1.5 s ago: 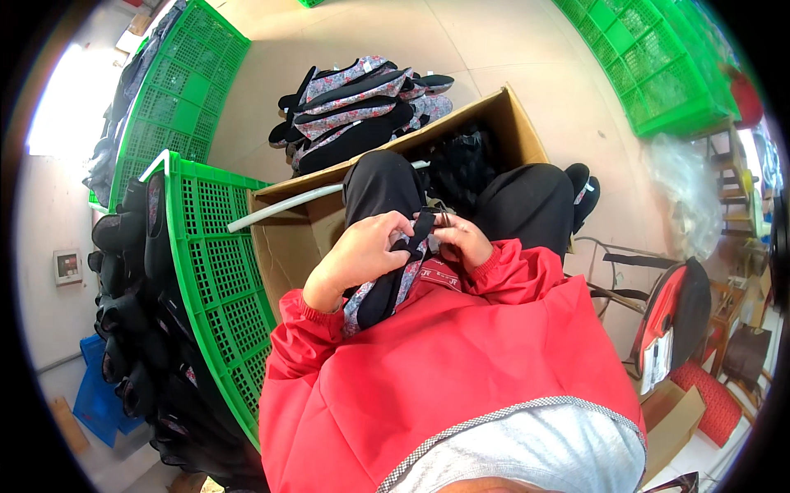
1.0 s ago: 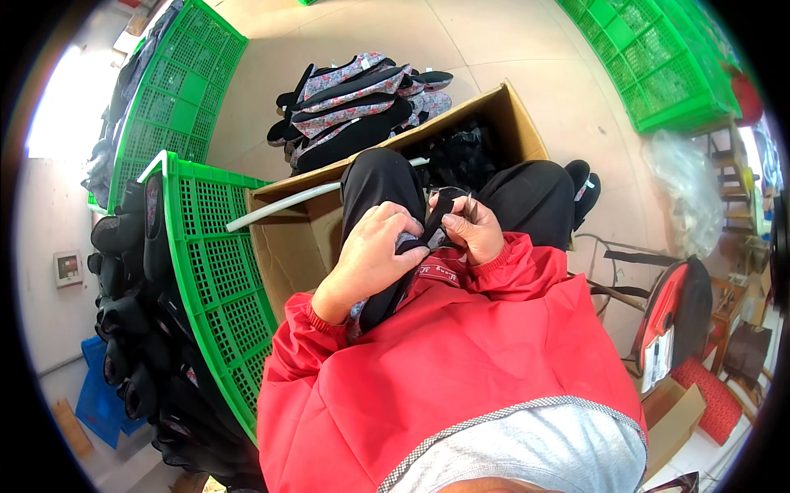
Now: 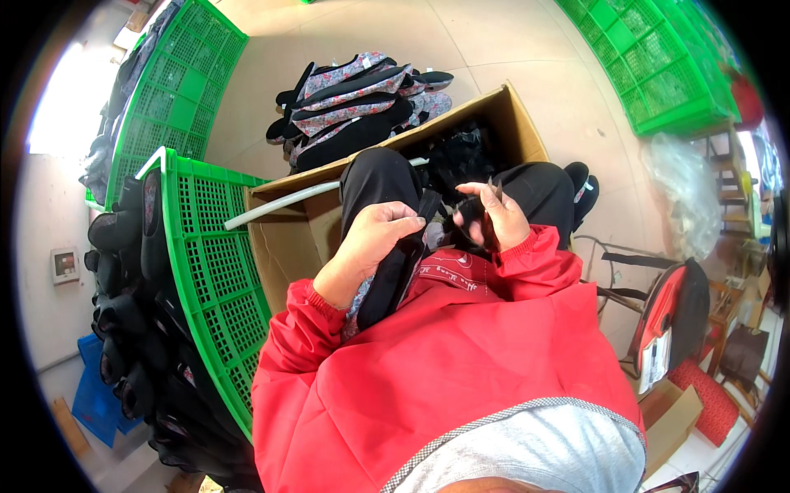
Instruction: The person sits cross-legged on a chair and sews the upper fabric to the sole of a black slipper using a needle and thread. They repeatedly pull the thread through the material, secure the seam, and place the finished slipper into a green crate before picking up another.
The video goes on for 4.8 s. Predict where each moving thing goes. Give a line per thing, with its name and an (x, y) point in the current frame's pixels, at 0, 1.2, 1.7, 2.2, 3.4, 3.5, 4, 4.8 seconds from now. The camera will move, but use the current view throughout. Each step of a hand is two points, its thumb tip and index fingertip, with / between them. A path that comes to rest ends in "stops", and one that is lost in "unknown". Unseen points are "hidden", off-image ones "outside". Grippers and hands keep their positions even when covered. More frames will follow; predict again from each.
black and floral fabric slipper: (388, 277) (388, 277) (388, 278) (389, 278) (391, 275) (391, 274) (394, 270) (398, 262)
small black thread snips: (491, 207) (428, 238) (427, 236) (427, 235) (430, 228) (431, 226) (430, 241) (426, 227)
left hand: (420, 222)/(419, 230) (421, 215)/(422, 224) (423, 214)/(424, 223) (423, 214)/(423, 222) (419, 206)/(421, 214) (412, 200)/(416, 204) (383, 254)/(381, 246) (390, 241)/(388, 238)
right hand: (486, 187)/(461, 190) (437, 236)/(432, 243) (436, 234)/(431, 242) (436, 233)/(430, 241) (435, 230)/(433, 238) (437, 228)/(432, 236) (435, 226)/(427, 234) (417, 240)/(421, 222)

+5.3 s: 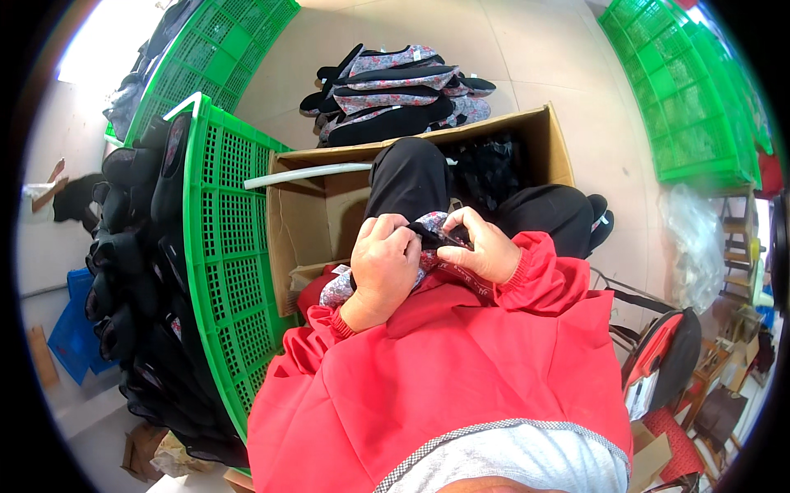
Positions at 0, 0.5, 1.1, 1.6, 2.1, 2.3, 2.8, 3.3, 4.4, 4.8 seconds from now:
black and floral fabric slipper: (421, 244) (425, 243) (428, 240) (399, 266) (407, 262) (408, 258) (419, 261) (426, 247) (431, 242) (441, 237)
small black thread snips: (454, 240) (448, 249) (446, 245) (456, 234) (466, 234) (470, 232) (461, 242) (445, 244) (447, 242) (472, 217)
left hand: (415, 238)/(413, 239) (414, 240)/(413, 240) (419, 239)/(418, 239) (372, 212)/(368, 214) (437, 183)/(448, 166) (418, 200)/(432, 191) (426, 234)/(431, 225) (423, 233)/(421, 227) (427, 232)/(425, 227) (444, 246)/(449, 238)
right hand: (441, 250)/(449, 228) (446, 253)/(451, 249) (442, 245)/(451, 245) (466, 233)/(454, 226) (477, 238)/(460, 225) (481, 238)/(465, 225) (467, 247)/(460, 234) (441, 257)/(447, 240) (455, 243)/(452, 233) (450, 219)/(465, 206)

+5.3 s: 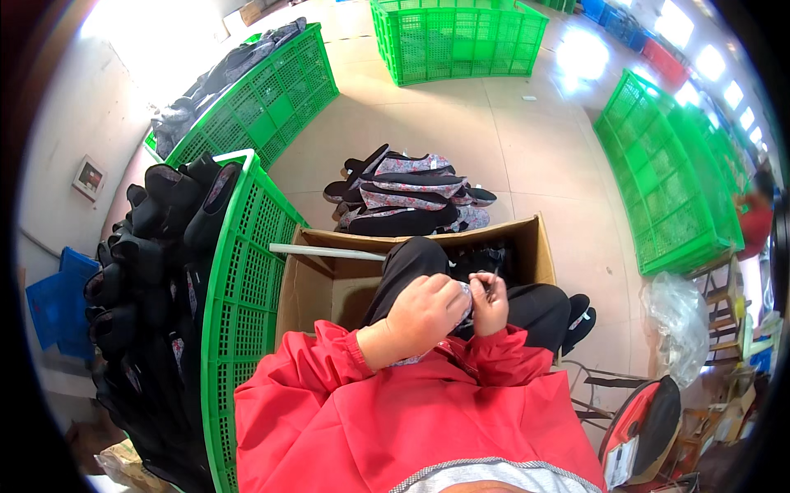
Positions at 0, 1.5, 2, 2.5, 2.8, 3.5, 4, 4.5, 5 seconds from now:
black and floral fabric slipper: (454, 318) (442, 322) (436, 331) (438, 328) (449, 319) (420, 340) (426, 338) (417, 309) (414, 306)
small black thread snips: (491, 281) (482, 276) (481, 287) (460, 274) (456, 270) (460, 312) (457, 318) (454, 316) (467, 283)
left hand: (454, 311)/(458, 302) (448, 280)/(452, 270) (441, 306)/(444, 305) (431, 293)/(453, 300) (447, 302)/(461, 283) (434, 287)/(422, 298) (426, 292)/(423, 291) (424, 269)/(424, 262) (411, 257)/(407, 256)
right hand: (473, 284)/(480, 275) (477, 291)/(469, 267) (466, 307)/(461, 301) (450, 291)/(439, 277) (447, 290)/(438, 283) (440, 325)/(449, 318) (438, 326)/(446, 323) (435, 325)/(445, 322) (465, 290)/(467, 275)

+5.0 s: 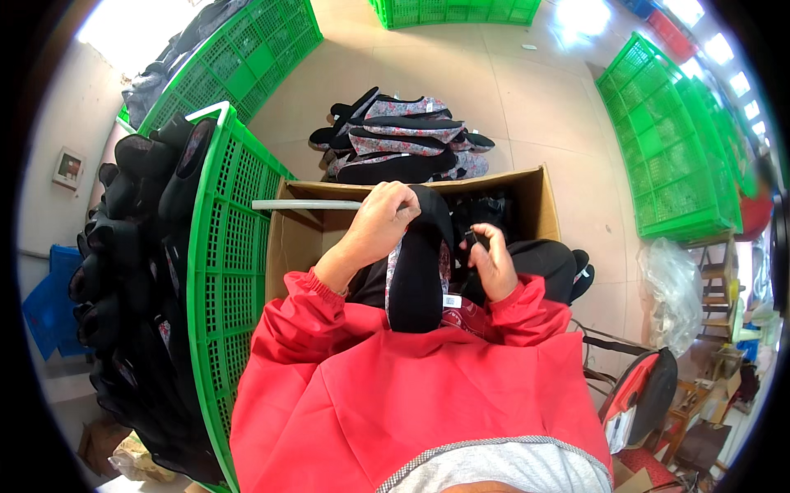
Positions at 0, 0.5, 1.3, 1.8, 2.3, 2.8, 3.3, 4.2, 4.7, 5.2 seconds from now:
black and floral fabric slipper: (417, 265) (415, 266) (415, 265) (416, 264) (414, 263) (418, 265) (415, 272) (406, 278) (374, 248) (394, 249)
small black thread snips: (474, 239) (435, 219) (430, 215) (431, 216) (441, 210) (467, 267) (457, 266) (453, 277) (454, 269) (458, 255)
left hand: (413, 209)/(409, 208) (418, 202)/(413, 201) (423, 198)/(419, 197) (424, 198)/(420, 199) (429, 181)/(424, 181) (453, 163)/(454, 157) (398, 254)/(395, 238) (373, 258)/(363, 263) (344, 230)/(348, 227) (389, 248)/(393, 241)
right hand: (473, 246)/(474, 230) (437, 228)/(446, 217) (433, 220)/(443, 212) (431, 223)/(441, 212) (439, 222)/(450, 208) (444, 272)/(454, 263) (436, 278)/(448, 269) (433, 279)/(448, 283) (445, 281)/(448, 259) (441, 273)/(441, 251)

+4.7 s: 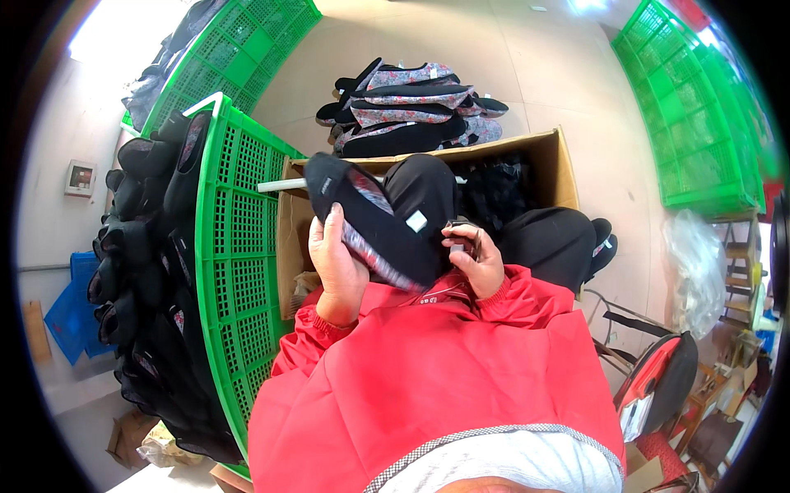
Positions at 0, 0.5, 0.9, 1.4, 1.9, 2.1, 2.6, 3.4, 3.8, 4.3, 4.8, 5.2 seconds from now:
black and floral fabric slipper: (370, 224) (393, 223) stops
small black thread snips: (459, 242) (463, 226) (462, 225) (464, 224) (474, 207) (469, 215) (457, 219) (471, 222) (461, 223) (468, 204) (524, 191) (483, 207)
left hand: (338, 209)/(342, 205) (387, 223)/(391, 215) (395, 228)/(398, 218) (401, 229)/(403, 219) (402, 227)/(404, 217) (403, 224)/(405, 217) (405, 223)/(407, 216) (403, 222)/(406, 215) (405, 221)/(406, 214) (408, 225)/(408, 214) (400, 219)/(403, 212) (403, 220)/(405, 213)
right hand: (450, 255)/(453, 231) (445, 248)/(444, 223) (440, 239)/(443, 219) (438, 222)/(449, 222) (471, 210)/(475, 200) (466, 226)/(470, 210) (458, 228)/(460, 213) (472, 231)/(473, 214) (463, 233)/(462, 216) (452, 234)/(449, 202) (498, 193)/(503, 199) (483, 212)/(485, 194)

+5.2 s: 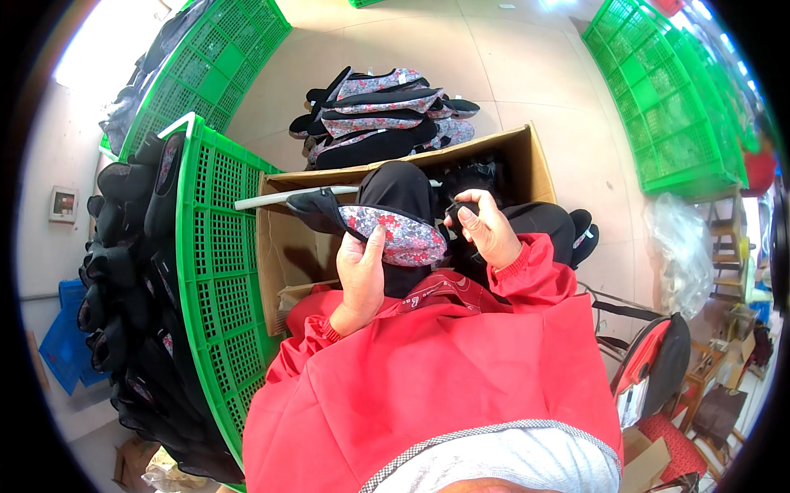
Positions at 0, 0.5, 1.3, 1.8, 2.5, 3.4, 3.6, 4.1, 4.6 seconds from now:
black and floral fabric slipper: (372, 228) (371, 229) (372, 229) (372, 228) (377, 225) (367, 224) (368, 224) (377, 211) (480, 224)
small black thread snips: (457, 210) (443, 229) (440, 228) (433, 222) (452, 214) (425, 225) (429, 224) (457, 214) hidden
left hand: (378, 228)/(379, 221) (379, 228)/(380, 221) (379, 230)/(381, 223) (380, 231)/(382, 222) (390, 236)/(387, 223) (350, 214)/(352, 204) (352, 214)/(353, 204) (387, 214)/(379, 199) (463, 201)/(471, 205)
right hand: (457, 214)/(459, 196) (448, 235)/(448, 226) (444, 235)/(444, 225) (439, 228)/(437, 217) (430, 211)/(436, 217) (420, 235)/(425, 219) (427, 226)/(426, 218) (446, 228)/(447, 202) (492, 231)/(505, 215)

